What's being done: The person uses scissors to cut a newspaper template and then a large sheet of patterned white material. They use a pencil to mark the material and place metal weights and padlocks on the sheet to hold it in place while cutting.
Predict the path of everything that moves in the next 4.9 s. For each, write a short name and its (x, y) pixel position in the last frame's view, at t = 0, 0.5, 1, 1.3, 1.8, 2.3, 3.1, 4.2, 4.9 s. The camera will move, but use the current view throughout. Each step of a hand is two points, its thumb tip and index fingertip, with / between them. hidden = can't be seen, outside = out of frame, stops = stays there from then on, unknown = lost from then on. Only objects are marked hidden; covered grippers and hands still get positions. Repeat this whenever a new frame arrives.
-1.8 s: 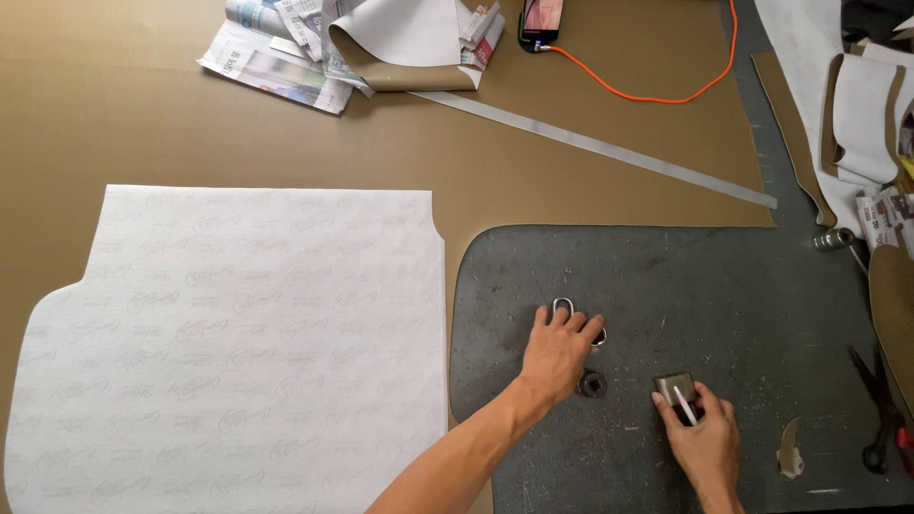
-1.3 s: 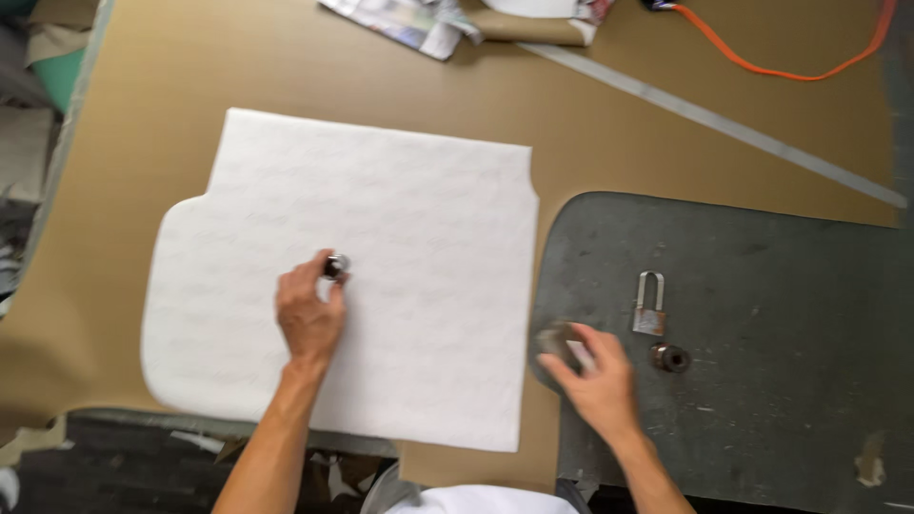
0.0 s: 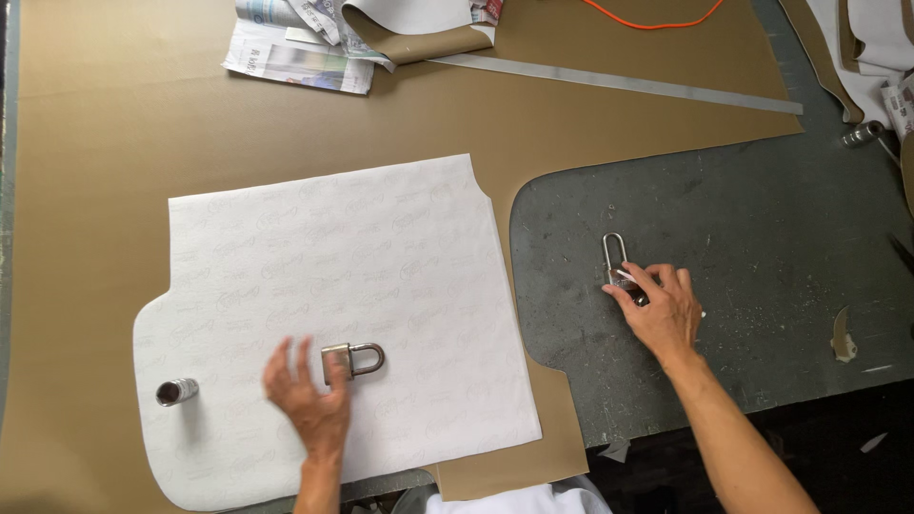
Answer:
tall chrome socket: (861, 134) (861, 134) (861, 134) (861, 134) (861, 134) (856, 133) (850, 133) (291, 213) (291, 213)
short dark socket: (638, 294) (594, 294) (544, 293) (509, 293) (504, 241) (500, 191) stops
silver long-shackle padlock: (617, 263) (614, 275) (481, 381) (543, 326) stops
white marking pencil: (627, 276) (625, 285) (487, 389) (481, 275) (444, 171) (889, 122) hidden (445, 179) (680, 127)
left hand: (334, 359)/(306, 340) (359, 359)/(337, 340) (367, 357)/(344, 338) (363, 357)/(339, 341) (369, 360)/(350, 345) (362, 363)/(340, 346) (398, 374)/(371, 357) (416, 356)/(400, 342) (429, 345)/(403, 328)
right hand: (607, 293)/(626, 269) (605, 301)/(616, 275) (490, 417)/(485, 383) (476, 308)/(482, 263) (432, 199)/(451, 159) (859, 127)/(888, 132) (830, 139)/(850, 131) (471, 182)/(465, 175) (687, 133)/(683, 127)

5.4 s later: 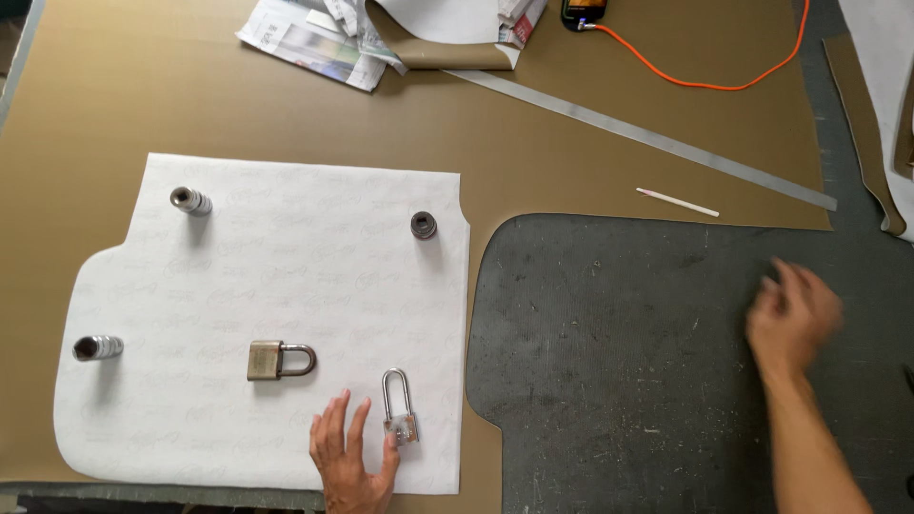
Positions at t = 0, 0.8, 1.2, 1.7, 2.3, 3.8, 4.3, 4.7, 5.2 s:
black scissors with red handle: (908, 380) outside outside outside (628, 422) (551, 466) (554, 452) (557, 446) (518, 447)
left hand: (390, 441)/(362, 404) (402, 442)/(379, 410) (397, 439)/(375, 407) (397, 435)/(376, 404) (396, 436)/(376, 404) (439, 498)/(399, 458) (441, 483)/(401, 447) (432, 478)/(399, 442) (429, 461)/(414, 431)
right hand: (773, 284)/(778, 273) (894, 441)/outside (905, 456)/outside (904, 465)/outside (638, 458)/(618, 422) outside/(560, 497) (594, 498)/(569, 469) (619, 482)/(590, 447) (575, 484)/(559, 447)

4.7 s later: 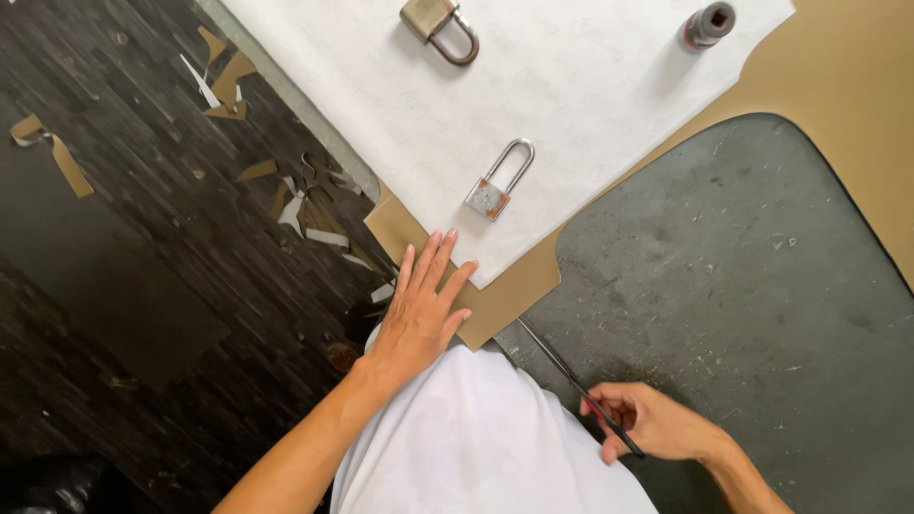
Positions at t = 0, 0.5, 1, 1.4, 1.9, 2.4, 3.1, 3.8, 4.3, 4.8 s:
black scissors with red handle: (583, 393) (559, 363) (565, 353) (560, 344) (555, 333) (541, 323) (526, 307) (494, 284) (481, 265) (473, 257)
left hand: (466, 314)/(474, 263) (477, 301)/(494, 268) (481, 301)/(493, 264) (482, 298)/(495, 262) (484, 294)/(496, 256) (480, 297)/(457, 223) (489, 299)/(422, 225) (489, 306)/(424, 230) (485, 303)/(422, 231) (480, 304)/(424, 232)
right hand: (596, 463)/(588, 419) (561, 429)/(567, 394) (563, 411)/(575, 387) (558, 400)/(570, 377) (553, 384)/(563, 363) (538, 374)/(548, 353) (523, 361)/(535, 341) (488, 338)/(503, 323) (473, 317)/(493, 305) (466, 309)/(483, 295)

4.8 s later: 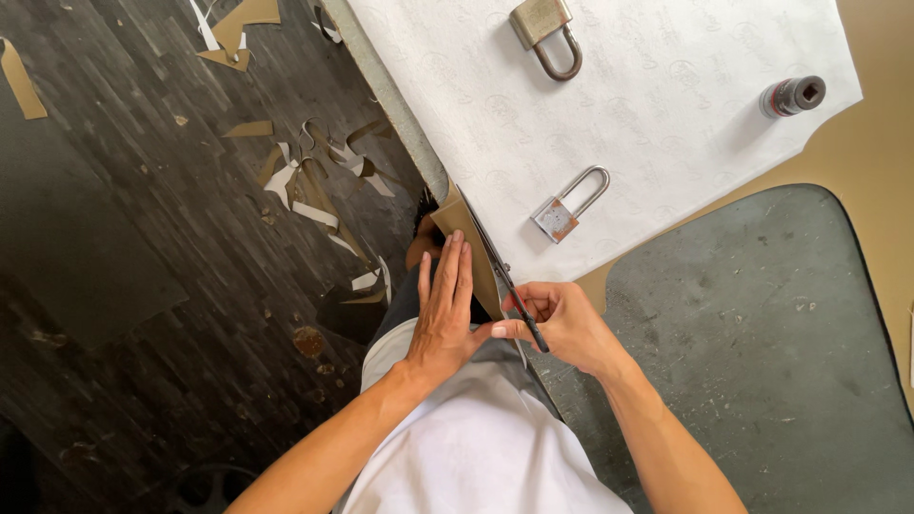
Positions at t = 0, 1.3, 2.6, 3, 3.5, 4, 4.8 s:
black scissors with red handle: (507, 280) (496, 263) (625, 410) (534, 476) (547, 454) (546, 453) (571, 429)
left hand: (496, 323)/(464, 244) (501, 337)/(464, 254) (616, 328)/(642, 297) (644, 327)/(684, 341) (638, 391)/(697, 346) (639, 387)/(692, 342) (654, 358)/(687, 340)
right hand: (493, 332)/(507, 318) (480, 314)/(493, 304) (591, 437)/(591, 432) (512, 504)/(509, 492) (523, 470)/(518, 458) (520, 464)/(520, 459) (548, 435)/(547, 432)

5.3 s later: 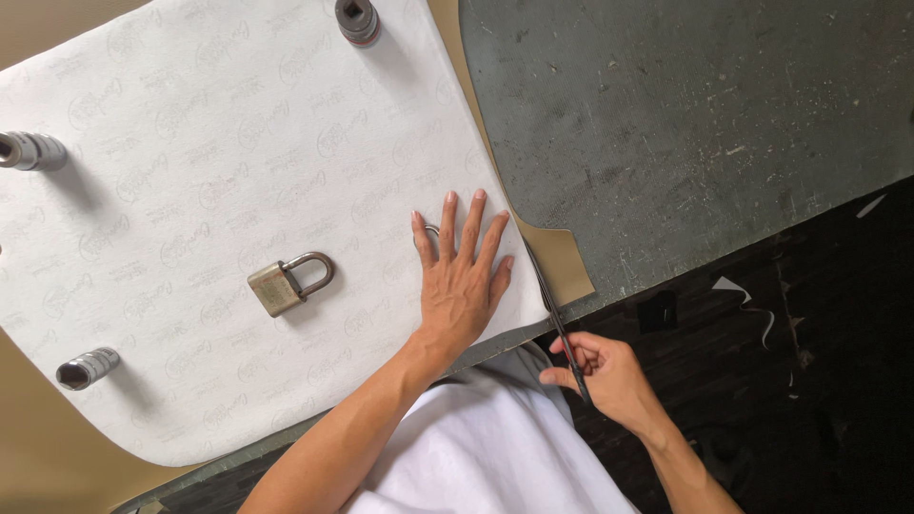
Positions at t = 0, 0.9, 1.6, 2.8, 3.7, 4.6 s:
black scissors with red handle: (561, 328) (545, 303) (541, 295) (536, 281) (530, 263) (528, 243)
left hand: (509, 260)/(502, 214) (491, 167)/(474, 111) (499, 185)/(473, 107) (486, 173)/(472, 103) (484, 168)/(472, 102) (477, 113)/(452, 45)
right hand: (540, 375)/(552, 355) (522, 342)/(532, 333) (521, 343)/(530, 330) (513, 319)/(524, 312) (506, 306)/(519, 299) (502, 280)/(511, 272)

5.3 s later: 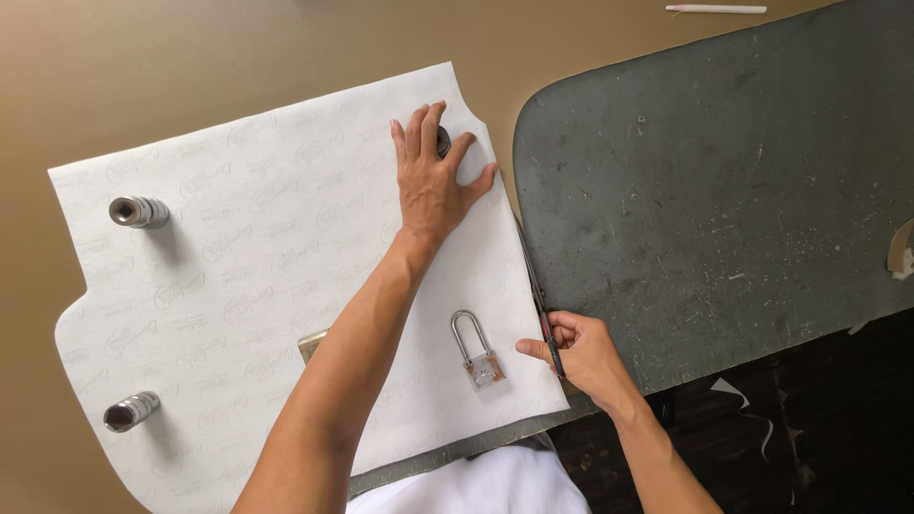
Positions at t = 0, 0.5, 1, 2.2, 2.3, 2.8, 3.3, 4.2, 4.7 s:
black scissors with red handle: (540, 306) (540, 303) (532, 281) (529, 244) (528, 238) (525, 228) (523, 223) (576, 186) (572, 207)
left hand: (493, 168)/(473, 144) (493, 167)/(473, 141) (488, 165)/(471, 138) (471, 150)/(473, 129) (472, 151)/(475, 129) (469, 153)/(472, 130) (467, 149)/(468, 122) (470, 153)/(451, 112) (458, 147)/(449, 124)
right hand: (518, 346)/(527, 341) (516, 338)/(527, 333) (510, 317)/(520, 315) (504, 273)/(515, 270) (501, 265)/(515, 266) (498, 260)/(512, 258) (498, 252)/(512, 253) (604, 233)/(596, 221) (589, 256)/(591, 241)

